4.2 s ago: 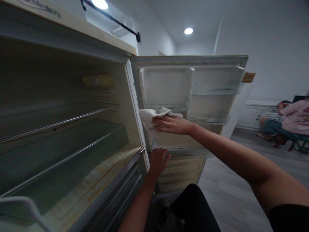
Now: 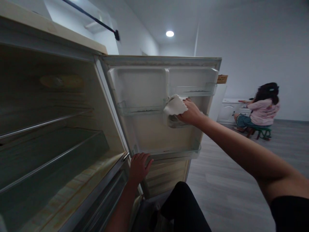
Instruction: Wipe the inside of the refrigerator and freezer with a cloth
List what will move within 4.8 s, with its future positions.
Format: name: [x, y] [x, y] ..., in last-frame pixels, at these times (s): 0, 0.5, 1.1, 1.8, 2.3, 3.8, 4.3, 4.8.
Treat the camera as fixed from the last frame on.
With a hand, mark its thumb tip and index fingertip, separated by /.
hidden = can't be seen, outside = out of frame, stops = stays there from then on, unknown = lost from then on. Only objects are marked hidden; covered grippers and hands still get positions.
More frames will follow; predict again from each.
white cleaning cloth: [176, 106] [196, 107] [174, 109] [176, 113] hidden [181, 132] [196, 127] [173, 136]
right hand: [171, 114]/[171, 110] [195, 106]/[195, 109] [172, 109]/[172, 108] [178, 117]/[173, 117] unknown

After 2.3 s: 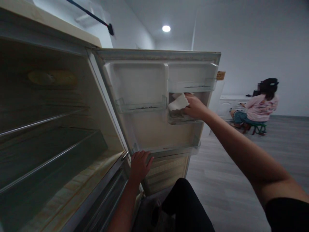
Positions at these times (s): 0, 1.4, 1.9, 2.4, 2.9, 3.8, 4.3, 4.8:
white cleaning cloth: hidden [182, 129] [196, 124] [174, 133] [144, 131] [164, 140] [179, 138] [144, 142]

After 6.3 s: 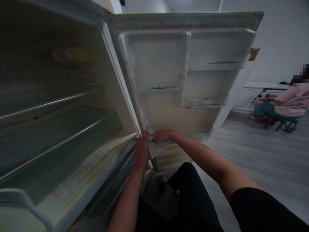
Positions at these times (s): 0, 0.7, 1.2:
white cleaning cloth: [155, 146] [183, 144] [165, 137]
left hand: [148, 146]/[149, 133] [152, 142]/[151, 134] [144, 141]/[142, 133]
right hand: [152, 141]/[150, 141] [179, 140]/[178, 135] [146, 137]/[146, 137]

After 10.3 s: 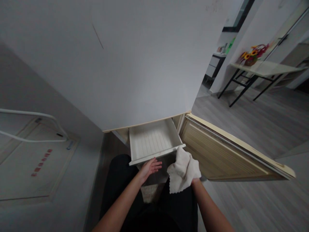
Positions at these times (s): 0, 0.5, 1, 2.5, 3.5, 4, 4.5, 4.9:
white cleaning cloth: hidden hidden hidden [148, 140] [144, 141] [151, 140] [160, 139] [151, 144]
left hand: [156, 158]/[157, 160] [142, 153]/[138, 148] [141, 155]/[139, 153] stops

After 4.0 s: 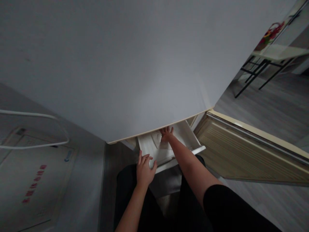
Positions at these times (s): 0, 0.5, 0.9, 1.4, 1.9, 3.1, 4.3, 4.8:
white cleaning cloth: [162, 142] [172, 139] [163, 146] [172, 139] [157, 143] [155, 146] [174, 142] [173, 142]
right hand: [161, 138]/[160, 128] [168, 142]/[172, 127] [156, 151]/[151, 134] [166, 139]/[170, 126] [151, 157]/[150, 140] [158, 160]/[148, 144] [177, 154]/[176, 132] [177, 154]/[176, 132]

